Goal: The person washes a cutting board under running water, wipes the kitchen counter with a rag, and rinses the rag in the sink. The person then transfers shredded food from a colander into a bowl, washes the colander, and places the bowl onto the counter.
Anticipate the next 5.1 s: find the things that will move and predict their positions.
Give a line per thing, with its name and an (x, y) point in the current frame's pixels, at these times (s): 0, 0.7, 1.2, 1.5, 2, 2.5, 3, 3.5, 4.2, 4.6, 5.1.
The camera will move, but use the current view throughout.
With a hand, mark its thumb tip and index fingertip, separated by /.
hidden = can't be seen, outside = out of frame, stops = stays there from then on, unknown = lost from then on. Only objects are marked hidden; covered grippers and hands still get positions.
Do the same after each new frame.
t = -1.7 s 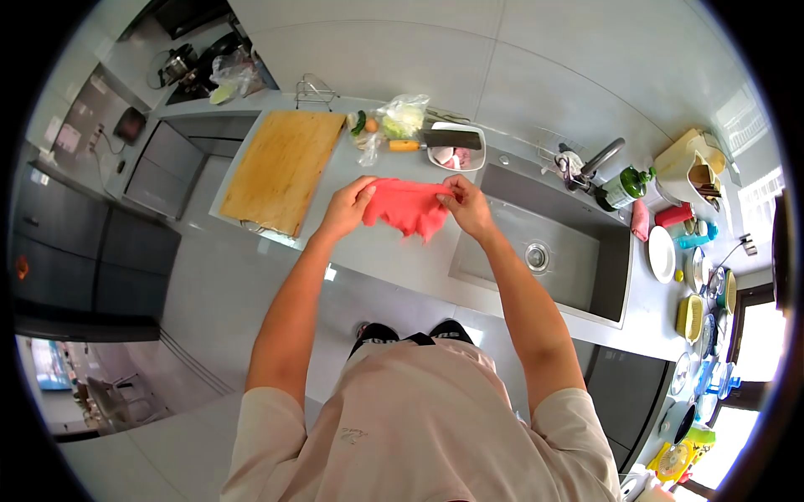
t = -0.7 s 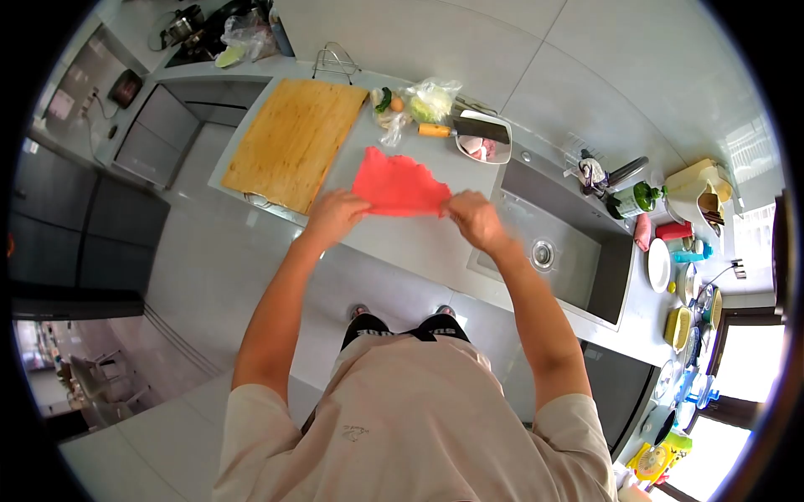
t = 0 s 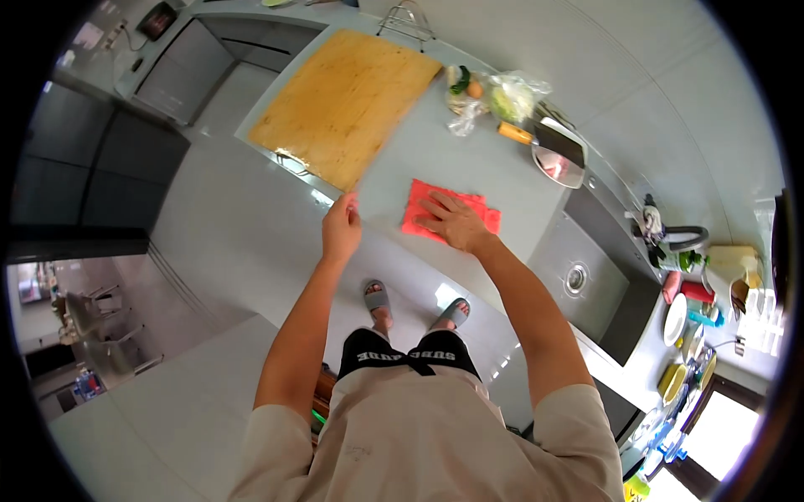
red cleaning rag: (447, 211) (515, 245) (513, 277) (494, 186) (454, 226) (310, 154) (295, 131) (321, 96) (376, 89) (358, 61) (396, 109)
left hand: (353, 211)/(356, 194) (393, 203)/(403, 190) (421, 213)/(433, 202) (421, 190)/(431, 182) (381, 197)/(387, 187) (271, 191)/(271, 181) (249, 139)/(241, 129) (260, 120)/(257, 103) (303, 76)/(304, 60) (322, 64)/(324, 48) (329, 63)/(333, 49)
right hand: (438, 228)/(419, 217) (508, 224)/(527, 212) (496, 265)/(513, 248) (472, 176)/(478, 157) (435, 216)/(442, 193) (297, 151)/(296, 137) (288, 135)/(281, 129) (314, 92)/(309, 84) (383, 82)/(381, 69) (353, 46)/(351, 36) (401, 116)/(405, 102)

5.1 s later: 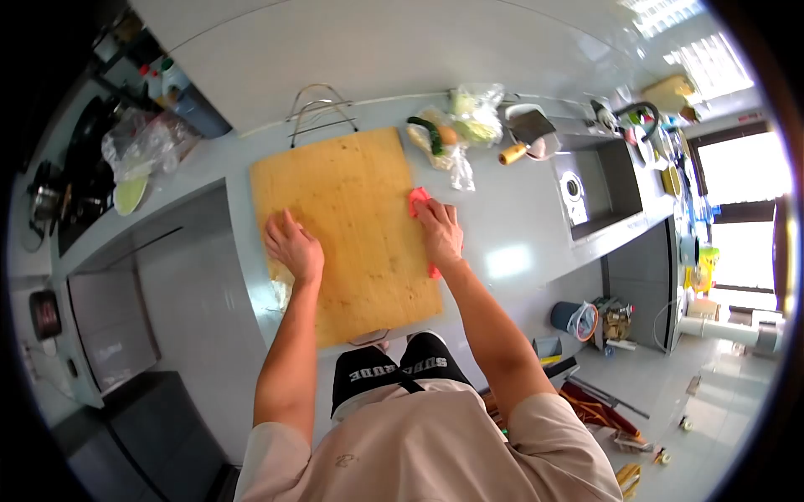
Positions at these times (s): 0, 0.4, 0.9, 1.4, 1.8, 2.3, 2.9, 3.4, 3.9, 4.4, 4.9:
red cleaning rag: (422, 220) (454, 234) (538, 237) (590, 236) (617, 225) (653, 208) (651, 205) (639, 178) (653, 189) stops
left hand: (298, 227)/(286, 210) (421, 246)/(427, 223) (516, 247)/(525, 232) (591, 238)/(597, 230) (623, 228)/(626, 223) (647, 218)/(649, 213) (649, 203)/(651, 197) (644, 190)/(644, 184) (656, 188)/(656, 183) (672, 189)/(671, 186) (693, 184)/(693, 182)
right hand: (433, 221)/(425, 206) (460, 252)/(454, 231) (553, 254)/(548, 241) (609, 253)/(610, 241) (631, 237)/(632, 227) (665, 215)/(668, 208) (665, 209)/(667, 204) (655, 187)/(654, 180) (668, 194)/(667, 189) (683, 205)/(682, 202) (694, 195)/(693, 194)

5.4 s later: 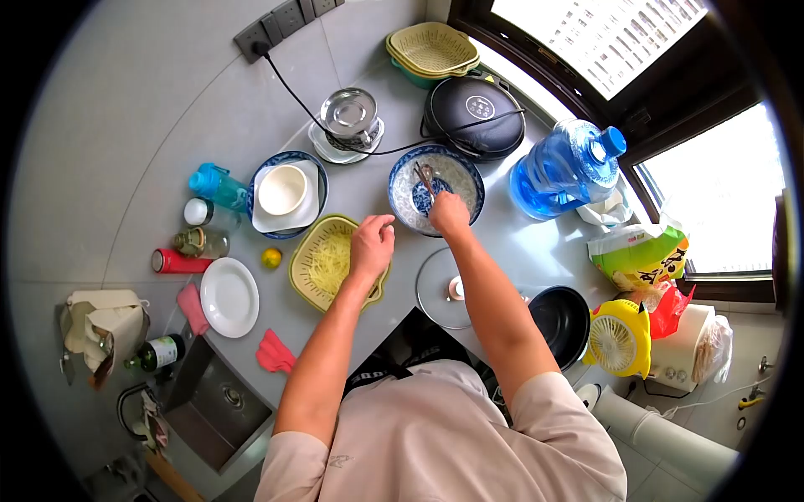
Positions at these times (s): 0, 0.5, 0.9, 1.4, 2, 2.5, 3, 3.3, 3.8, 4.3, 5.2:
wooden chopsticks and metal spoon: (428, 183) (405, 178) (261, 276) (241, 297) (236, 308) stops
blue-and-white patterned bowl: (435, 190) (435, 190) (435, 190) (435, 190) (435, 190) (436, 200) (273, 289) (187, 392) (171, 424) (178, 420) (269, 376)
left hand: (390, 227)/(392, 218) (320, 246)/(319, 237) (241, 316)/(239, 308) (230, 341)/(226, 334) (329, 248)/(330, 238) (370, 238)/(369, 227) (220, 324)/(217, 311) (177, 409)/(170, 401) (170, 439)/(165, 433) (169, 439)/(165, 434) (240, 386)/(224, 376)
right hand: (441, 205)/(442, 202) (403, 205)/(409, 202) (252, 299)/(260, 302) (234, 306)/(237, 287) (415, 224)/(439, 212) (455, 235)/(453, 228) (317, 328)/(317, 307) (205, 412)/(189, 402) (185, 437)/(164, 435) (195, 432)/(177, 422) (297, 367)/(313, 356)

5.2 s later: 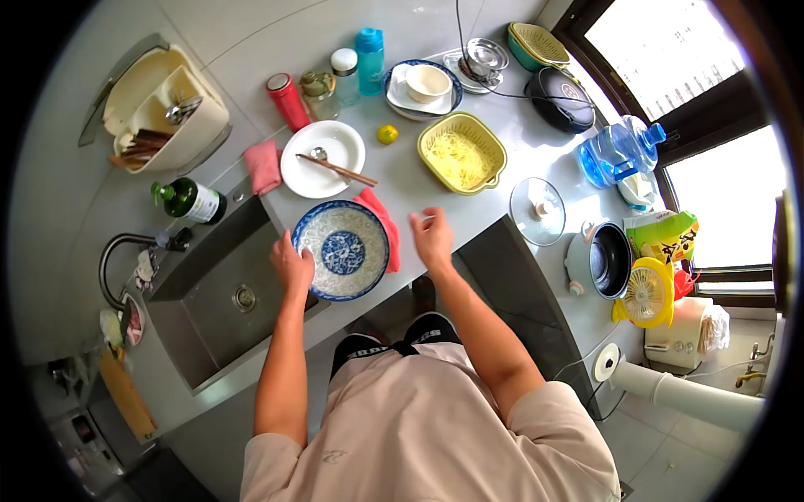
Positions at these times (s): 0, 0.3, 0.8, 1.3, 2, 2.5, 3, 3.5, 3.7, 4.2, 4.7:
pale yellow colander: (461, 153) (463, 153) (442, 179) (442, 176) (306, 242) (309, 231) (307, 222) (301, 220) (304, 213) stops
olive green plastic basin: (461, 159) (465, 157) (444, 184) (438, 186) stops
left hand: (305, 249)/(290, 231) (374, 203)/(368, 185) (411, 197)/(403, 186) (396, 192)/(384, 179) (282, 281)/(266, 249) (282, 269)/(255, 240) (287, 264)/(258, 235) (276, 267)/(248, 236) (282, 269)/(262, 232) (282, 262)/(260, 221) (272, 253)/(246, 222)
right hand: (408, 222)/(426, 218) (484, 182)/(505, 176) (484, 176)/(487, 168) (487, 166)/(493, 168) (327, 259)/(320, 232) (309, 268)/(291, 242) (338, 242)/(319, 220) (306, 245)/(290, 223) (290, 229)/(279, 212) (290, 262)/(288, 256) (330, 266)/(318, 261)

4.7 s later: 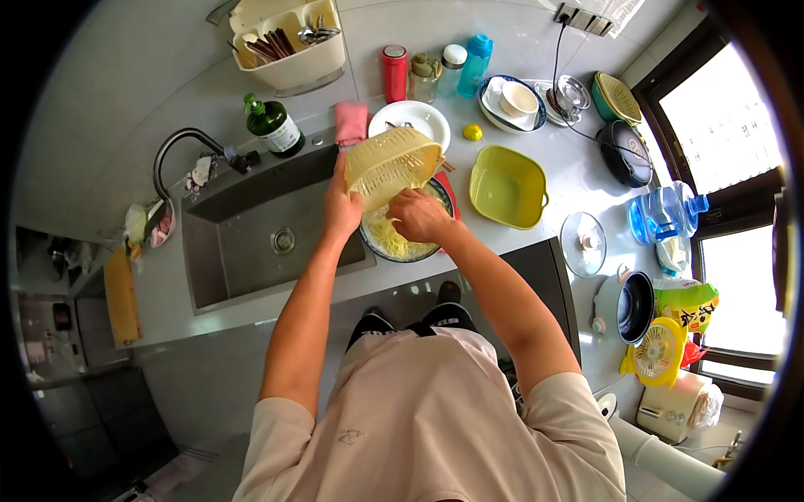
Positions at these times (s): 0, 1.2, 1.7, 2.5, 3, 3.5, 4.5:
pale yellow colander: (393, 166) (391, 154) (393, 153) (399, 164) (333, 171) (290, 259) (226, 235)
left hand: (353, 187)/(343, 148) (349, 167)/(356, 160) (352, 161)/(339, 138) (359, 176)/(345, 145) (301, 193)/(279, 169) (228, 289)/(212, 266) (210, 264)/(210, 256)
right hand: (399, 220)/(389, 212) (379, 198)/(361, 173) (404, 217)/(382, 201) (412, 218)/(396, 202) (415, 149)/(390, 162) (303, 239)/(311, 235) (237, 217)/(247, 202)

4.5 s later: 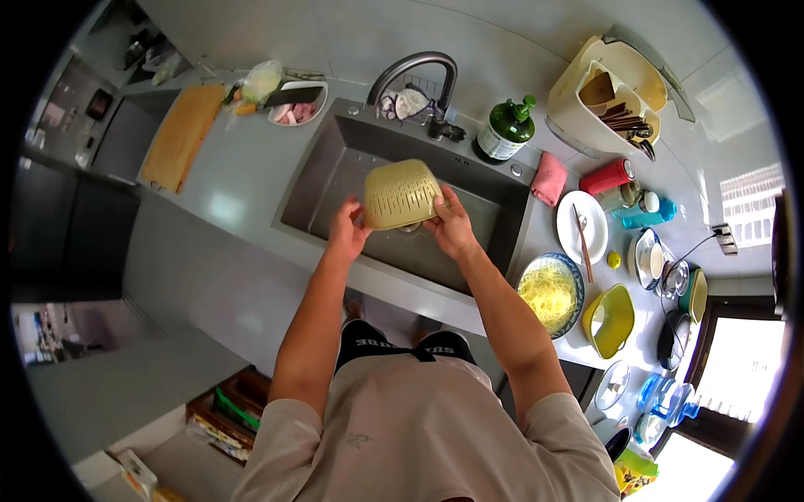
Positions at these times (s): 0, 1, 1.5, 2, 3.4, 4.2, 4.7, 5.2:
pale yellow colander: (402, 195) (369, 160) (379, 169) (391, 170) (390, 162) (426, 214) (449, 219) (402, 229)
left hand: (358, 207)/(358, 195) (335, 159)/(340, 150) (346, 172)/(351, 162) (358, 171)/(362, 167) (353, 170)/(358, 142) (364, 193)/(379, 167) (348, 217)/(360, 192) (318, 229)/(326, 204)
right hand: (439, 195)/(446, 182) (410, 160)/(404, 155) (418, 169)/(418, 164) (437, 156)/(444, 160) (453, 158)/(471, 142) (456, 211)/(458, 221) (480, 219)/(474, 226) (421, 224)/(423, 230)

